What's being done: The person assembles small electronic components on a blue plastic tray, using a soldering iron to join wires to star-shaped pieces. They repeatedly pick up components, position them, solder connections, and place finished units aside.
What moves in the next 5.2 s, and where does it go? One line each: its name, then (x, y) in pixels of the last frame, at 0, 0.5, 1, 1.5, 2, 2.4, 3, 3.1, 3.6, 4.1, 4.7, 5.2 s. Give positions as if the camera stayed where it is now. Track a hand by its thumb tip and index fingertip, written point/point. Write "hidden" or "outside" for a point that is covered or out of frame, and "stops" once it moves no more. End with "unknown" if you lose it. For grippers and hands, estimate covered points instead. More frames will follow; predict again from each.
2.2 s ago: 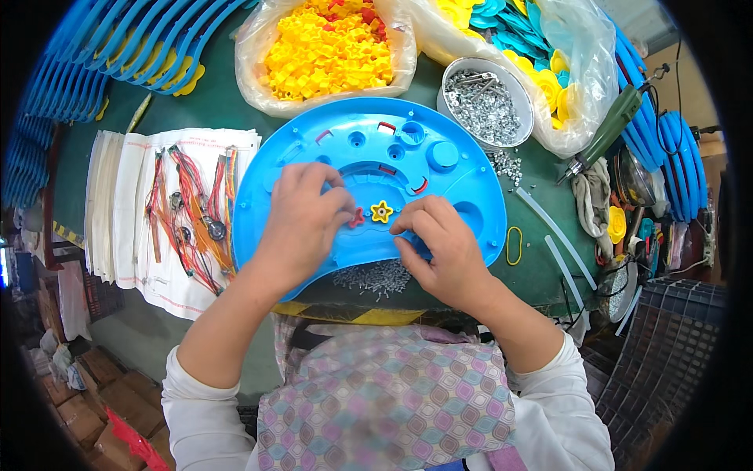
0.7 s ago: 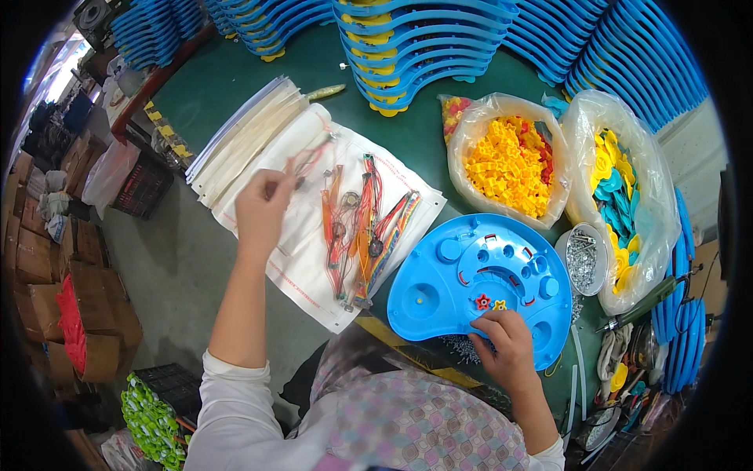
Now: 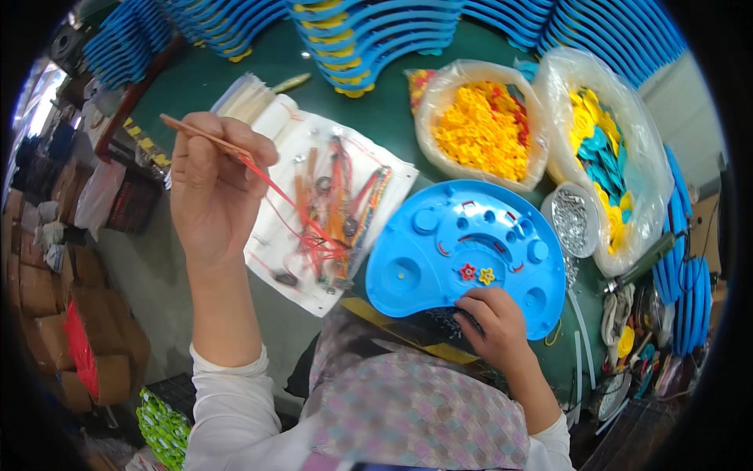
small circuit board with red wires: (224, 146) (450, 253) (477, 265) (472, 274) (473, 272) (477, 272) (479, 271) (479, 271) (479, 276) hidden hidden hidden
green electric screwdriver: (644, 261) (644, 261) (644, 261) (647, 256) (637, 298) (566, 339) (595, 356) (601, 350) (609, 303) (573, 303) hidden hidden
left hand: (177, 148)/(207, 125) (442, 264)/(438, 253) (469, 280)/(467, 269) (458, 281)/(467, 269) (457, 277)/(465, 265) (467, 273)/(472, 265) (466, 274)/(470, 267) (463, 274)/(469, 268) (465, 293)/(469, 285) (484, 282)/(493, 282) (487, 250)/(488, 244) (495, 249)/(497, 242)
right hand: (456, 318)/(459, 304) (515, 307)/(521, 297) (639, 269)/(654, 274) (636, 260)/(642, 263) (618, 331)/(625, 272) (534, 365)/(521, 284) (588, 418)/(578, 293) (592, 414)/(593, 288) (597, 353)/(583, 253) (595, 295)/(562, 248) (579, 273)/(532, 245) (571, 270)/(525, 243)

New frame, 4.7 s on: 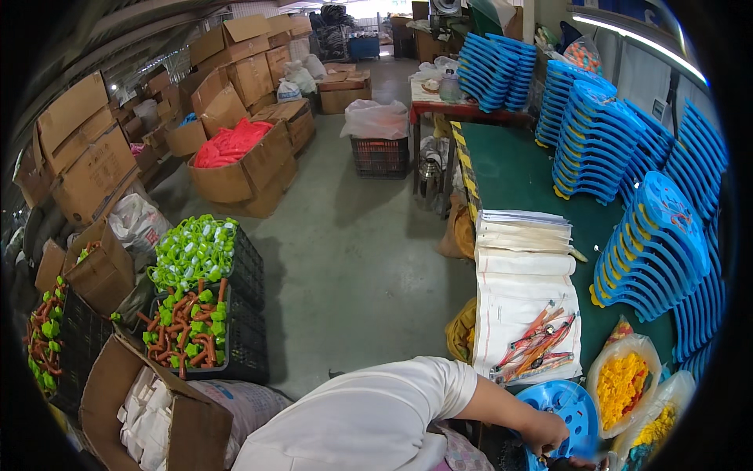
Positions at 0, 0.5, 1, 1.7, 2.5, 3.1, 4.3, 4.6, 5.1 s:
green electric screwdriver: hidden hidden outside outside outside outside (590, 470) (583, 470) outside
left hand: (534, 455)/(538, 452) (538, 459)/(543, 456) (531, 460)/(533, 455) (532, 462)/(530, 450) (526, 446)/(534, 441) (527, 447)/(535, 443) (525, 434)/(536, 430) (525, 435)/(537, 432) (526, 441)/(537, 436)
right hand: outside/(579, 459) outside/(580, 453) outside/(575, 463) outside outside outside/(599, 456) (576, 466)/(595, 429) (571, 464)/(589, 429) outside/(594, 450)

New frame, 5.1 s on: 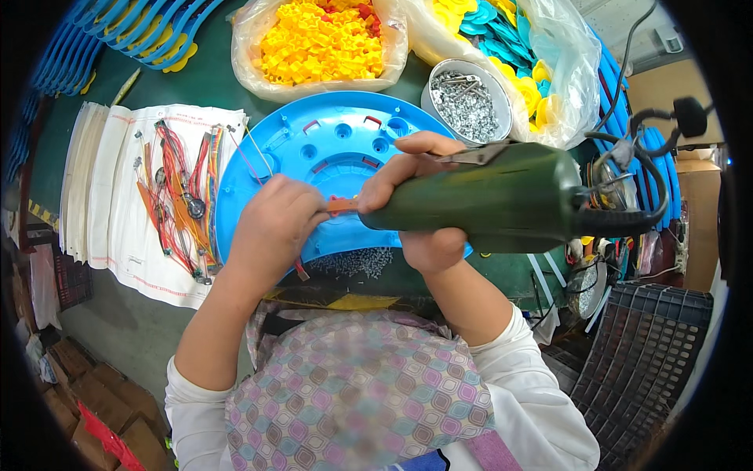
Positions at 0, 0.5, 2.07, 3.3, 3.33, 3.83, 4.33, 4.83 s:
small circuit board with red wires: (338, 206) (351, 199) (351, 199) (351, 199) (351, 199) (345, 199) hidden hidden
green electric screwdriver: (471, 198) (515, 290) (461, 282) (498, 205) (501, 207) (480, 193) (466, 172) (445, 165)
left hand: (327, 223)/(320, 212) (336, 285)/(336, 278) (319, 249)/(327, 242) (345, 209)/(346, 200) (345, 208)/(346, 199) (340, 204)/(340, 194) stops
right hand: (461, 246)/(398, 126) (534, 350)/(453, 214) (436, 324)/(407, 198) (492, 252)/(426, 115) (495, 253)/(427, 116) (458, 237)/(405, 113) (428, 228)/(381, 107) (412, 211)/(361, 111)

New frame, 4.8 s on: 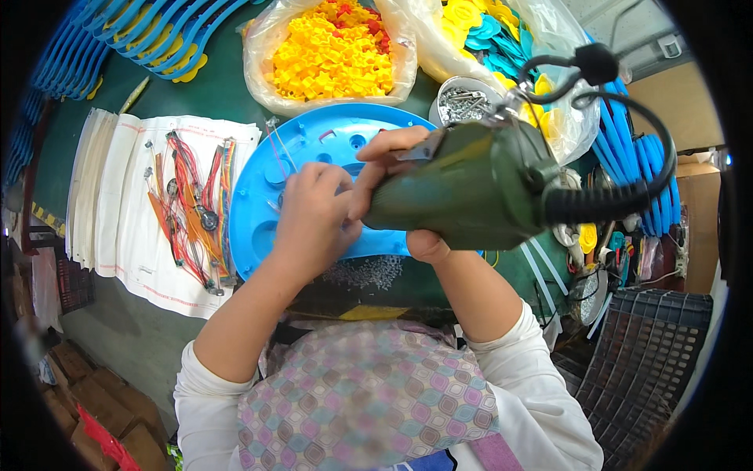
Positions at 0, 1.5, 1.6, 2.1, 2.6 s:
small circuit board with red wires: hidden (356, 210) (359, 210) (360, 213) (333, 163)
green electric screwdriver: (459, 186) (516, 180) (539, 182) (589, 218) (591, 210)
left hand: (350, 218)/(351, 210) (354, 165)/(354, 147) (382, 152)/(381, 135) (400, 154)/(405, 140) (390, 163)/(405, 145)
right hand: (432, 230)/(378, 130) (538, 192)/(477, 126) (570, 200)/(509, 126) (620, 242)/(580, 167) (601, 212)/(579, 172)

